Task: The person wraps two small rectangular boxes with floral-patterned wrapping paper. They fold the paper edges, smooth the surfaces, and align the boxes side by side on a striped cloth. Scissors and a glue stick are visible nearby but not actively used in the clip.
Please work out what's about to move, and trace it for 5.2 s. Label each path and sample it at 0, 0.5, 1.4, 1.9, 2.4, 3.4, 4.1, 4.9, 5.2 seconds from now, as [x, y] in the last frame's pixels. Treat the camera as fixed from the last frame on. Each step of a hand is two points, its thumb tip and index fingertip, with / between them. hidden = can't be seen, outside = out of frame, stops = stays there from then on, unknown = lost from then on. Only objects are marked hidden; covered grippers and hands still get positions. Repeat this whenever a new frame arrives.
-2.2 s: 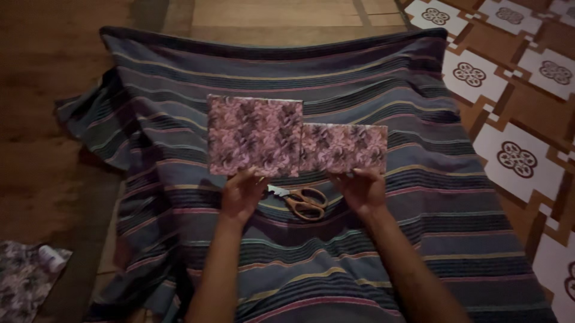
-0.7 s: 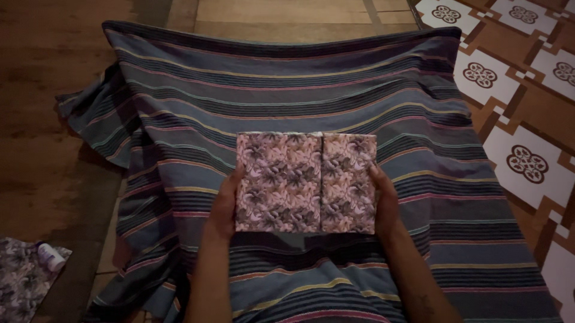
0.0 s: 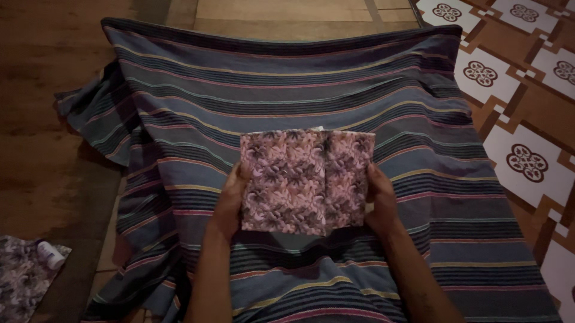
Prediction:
wide flat floral-wrapped box: [283, 182] [316, 188] [313, 186] [302, 192] [277, 180] [285, 182] [288, 183] [266, 196] [258, 196]
narrow thick floral-wrapped box: [348, 179] [368, 188] [338, 192] [332, 196] [372, 182] [362, 185] [361, 184] [356, 193] [365, 192]
left hand: [243, 164]/[255, 157] [282, 173]/[307, 174] [309, 188]/[302, 163] [313, 202]/[305, 182] [239, 188]/[262, 175] [246, 182]/[268, 174] [251, 180]/[258, 163] [261, 185]/[282, 184] [261, 181]/[283, 185]
right hand: [377, 170]/[364, 173] [368, 176]/[342, 174] [363, 176]/[338, 171] [326, 203]/[351, 167] [405, 183]/[376, 168] [400, 182]/[361, 172] [389, 182]/[361, 178] [366, 186]/[342, 184] [368, 186]/[344, 182]

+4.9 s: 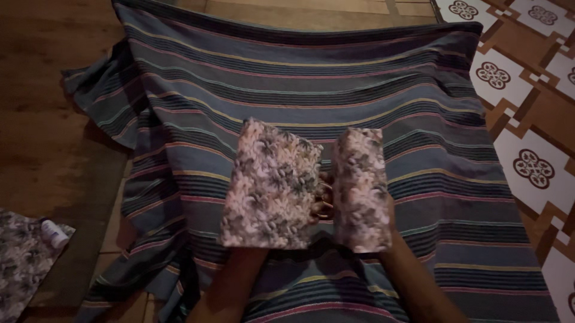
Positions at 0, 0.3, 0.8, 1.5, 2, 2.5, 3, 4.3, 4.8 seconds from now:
wide flat floral-wrapped box: [271, 188] [264, 188] [291, 232] [322, 258] [324, 260] [305, 199] [273, 185] [262, 126] [271, 128]
narrow thick floral-wrapped box: [362, 189] [372, 189] [387, 224] [392, 263] [394, 265] [366, 198] [385, 171] [378, 154] [358, 152]
left hand: [267, 177]/[288, 177] [268, 173]/[289, 178] [299, 175]/[307, 191] [318, 211]/[334, 216] [319, 212]/[322, 216] [300, 169]/[316, 173] [226, 180]/[216, 165] [222, 141]/[239, 130] [244, 140]/[251, 136]
right hand: [373, 182]/[348, 180] [375, 183]/[350, 178] [400, 191]/[382, 170] [406, 204]/[394, 177] [399, 209]/[390, 178] [374, 196]/[360, 158] [381, 201]/[393, 196] [401, 151]/[380, 138] [381, 144]/[359, 133]

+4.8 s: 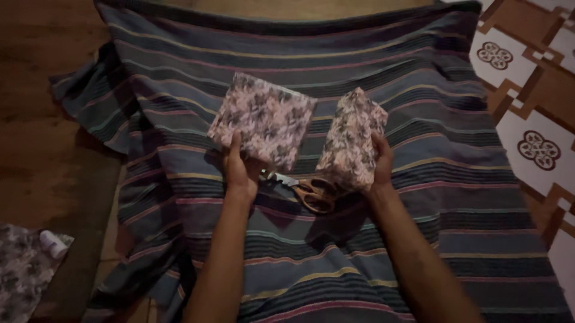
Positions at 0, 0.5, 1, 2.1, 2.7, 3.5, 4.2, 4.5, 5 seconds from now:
wide flat floral-wrapped box: [263, 121] [263, 133] [274, 151] [258, 143] [276, 161] [278, 162] [230, 105] [232, 105] [278, 158]
narrow thick floral-wrapped box: [352, 141] [338, 139] [311, 157] [352, 144] [346, 152] [342, 154] [360, 129] [359, 130] [344, 153]
left hand: [237, 135]/[244, 131] [235, 132]/[243, 124] [270, 146]/[262, 133] [226, 144]/[238, 134] [246, 146]/[258, 147] [247, 145]/[260, 144] [221, 140]/[223, 139] [222, 140]/[224, 138] [249, 150]/[257, 147]
right hand: [375, 131]/[352, 121] [366, 128]/[340, 124] [334, 148]/[327, 127] [364, 143]/[345, 137] [356, 152]/[342, 150] [357, 148]/[343, 150] [374, 142]/[369, 150] [373, 141]/[366, 148] [363, 143]/[345, 137]

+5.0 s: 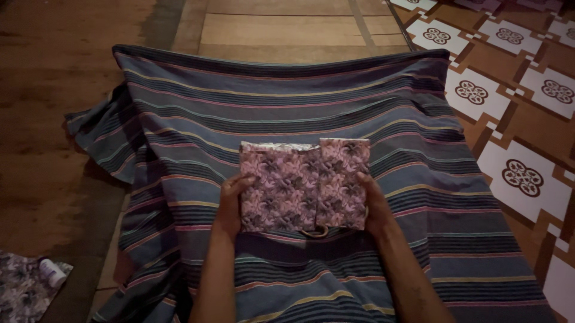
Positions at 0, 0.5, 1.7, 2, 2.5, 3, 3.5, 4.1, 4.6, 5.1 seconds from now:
wide flat floral-wrapped box: [279, 188] [265, 156] [257, 152] [243, 142] [249, 144] [257, 158] [283, 191] [249, 184] [277, 188] [299, 178]
narrow thick floral-wrapped box: [342, 183] [353, 157] [344, 167] [360, 157] [357, 158] [360, 169] [348, 188] [361, 184] [338, 194] [322, 187]
left hand: [251, 180]/[258, 177] [257, 176]/[250, 171] [232, 171]/[227, 158] [229, 170]/[232, 163] [237, 170]/[231, 168] [216, 169]/[226, 159] [246, 165]/[250, 152] [254, 170]/[272, 164] [275, 177]/[285, 172] [291, 169]/[288, 153]
right hand: [359, 174]/[343, 168] [350, 178]/[367, 159] [363, 171]/[352, 162] [376, 174]/[364, 172] [374, 174]/[362, 173] [381, 172]/[364, 160] [366, 177]/[347, 177] [371, 168]/[340, 155] [345, 184]/[327, 170] [321, 181]/[330, 149]

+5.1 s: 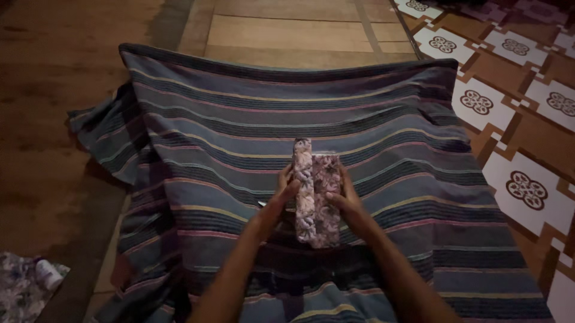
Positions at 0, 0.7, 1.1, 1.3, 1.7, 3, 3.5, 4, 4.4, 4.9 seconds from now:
wide flat floral-wrapped box: [304, 190] [278, 143] [289, 144] [289, 144] [292, 142] [280, 149] [283, 141] [269, 143] [282, 151] [276, 138]
narrow thick floral-wrapped box: [326, 200] [313, 135] [314, 137] [314, 136] [317, 136] [319, 136] [319, 136] [317, 156] stops
left hand: [297, 182]/[292, 164] [284, 125]/[283, 124] [287, 122]/[296, 123] [284, 123]/[296, 123] [293, 147]/[283, 130] [315, 169]/[293, 143] [298, 149]/[282, 136] [266, 148]/[263, 135] [279, 172]/[277, 140] [268, 163]/[267, 131]
right hand: [326, 195]/[335, 161] [321, 160]/[327, 112] [315, 160]/[327, 108] [311, 160]/[328, 110] [313, 165]/[332, 115] [318, 163]/[334, 114] [317, 163]/[332, 117] [309, 171]/[300, 144] [299, 158]/[300, 150] [290, 177]/[301, 140]

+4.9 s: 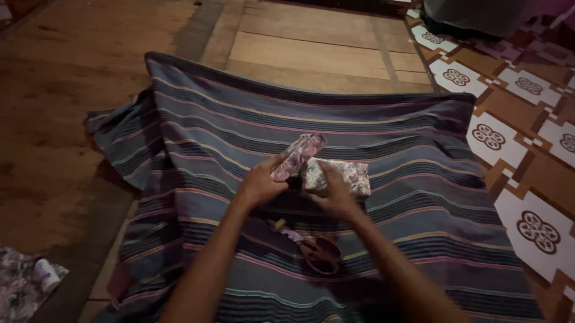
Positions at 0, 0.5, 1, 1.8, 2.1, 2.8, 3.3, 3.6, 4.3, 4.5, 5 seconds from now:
wide flat floral-wrapped box: [297, 158] [302, 150] [309, 150] [320, 156] [317, 155] [314, 161] [315, 166] [314, 170] stops
narrow thick floral-wrapped box: [338, 178] [343, 160] [337, 165] [344, 170] [341, 174] [337, 182] [336, 185] [335, 191] [338, 192] [340, 190] [326, 195]
left hand: [287, 184]/[288, 150] [287, 174]/[290, 144] [300, 180]/[303, 152] [293, 186]/[302, 157] [297, 184]/[301, 157] [297, 193]/[296, 167] [300, 197]/[296, 171] [292, 206]/[296, 173] [308, 197]/[300, 174] [306, 199]/[298, 174] [301, 203]/[299, 170]
right hand: [306, 198]/[320, 161] [332, 183]/[354, 163] [333, 204]/[349, 170] [337, 191]/[350, 164] [335, 193]/[347, 167] [340, 209]/[345, 176] [336, 208]/[344, 177] [325, 217]/[346, 178] [334, 212]/[352, 183] [336, 211]/[354, 186] [324, 219]/[345, 185]

